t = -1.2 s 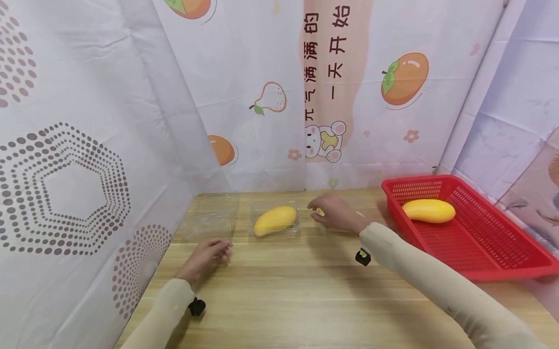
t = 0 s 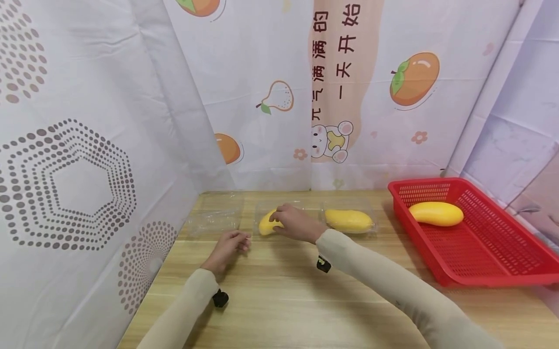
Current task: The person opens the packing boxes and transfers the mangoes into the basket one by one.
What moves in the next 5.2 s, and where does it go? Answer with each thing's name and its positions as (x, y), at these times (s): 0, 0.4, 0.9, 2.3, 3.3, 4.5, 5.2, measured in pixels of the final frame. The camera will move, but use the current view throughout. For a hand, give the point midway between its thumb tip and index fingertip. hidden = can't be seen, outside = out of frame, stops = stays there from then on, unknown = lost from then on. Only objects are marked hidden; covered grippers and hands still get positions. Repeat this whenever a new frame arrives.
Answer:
left hand: (245, 238) (247, 235) (250, 233) (254, 236) stops
right hand: (270, 228) (260, 226) (258, 229) (256, 230) unknown

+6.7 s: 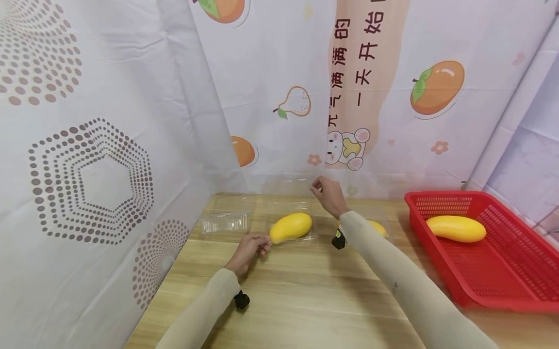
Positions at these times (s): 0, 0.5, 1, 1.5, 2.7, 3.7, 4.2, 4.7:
right hand: (310, 188) (310, 191) (312, 199) (313, 202) (310, 206) (297, 229) (296, 231) (293, 234)

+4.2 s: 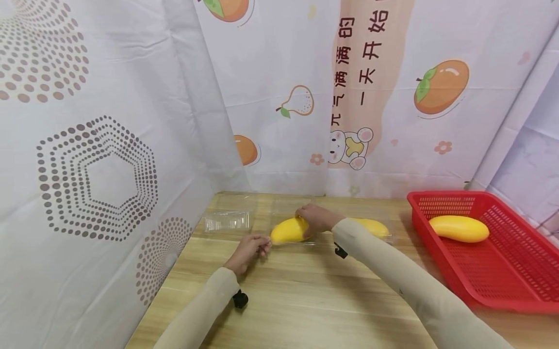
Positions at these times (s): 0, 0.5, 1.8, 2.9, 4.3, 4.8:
yellow mango: (292, 230) (291, 230) (292, 223) (307, 212) (334, 201) (350, 198)
right hand: (298, 230) (295, 233) (299, 226) (315, 214) (342, 205) (358, 204)

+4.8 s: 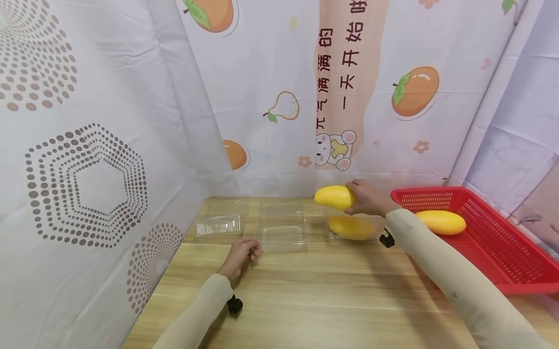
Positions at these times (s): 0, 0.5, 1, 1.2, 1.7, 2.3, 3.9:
yellow mango: (336, 197) (347, 196) (360, 195) (367, 194) (383, 194) (403, 194) (441, 221)
right hand: (344, 202) (356, 201) (371, 201) (378, 201) (393, 200) (414, 203) (457, 230)

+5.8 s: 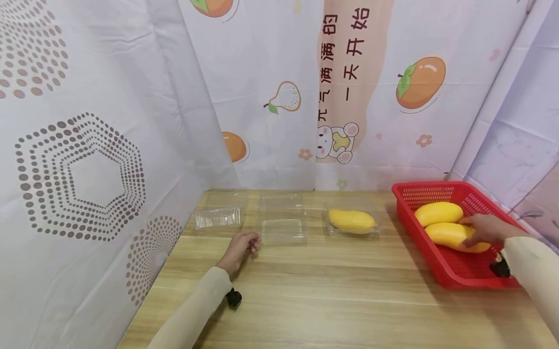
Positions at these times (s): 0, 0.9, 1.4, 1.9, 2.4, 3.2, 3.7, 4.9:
left hand: (257, 239) (256, 237) (265, 240) (287, 245) (313, 248) (327, 239) (330, 237) (330, 234)
right hand: (463, 237) (425, 209) (398, 217) (374, 222) (349, 228) (336, 235) (337, 232) (331, 232)

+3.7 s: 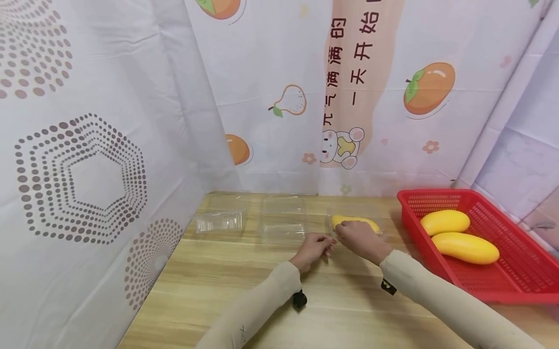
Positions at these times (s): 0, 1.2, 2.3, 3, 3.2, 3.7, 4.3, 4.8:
right hand: (342, 238) (335, 239) (336, 243) (339, 238) (340, 237) (348, 240) (358, 240) (358, 236)

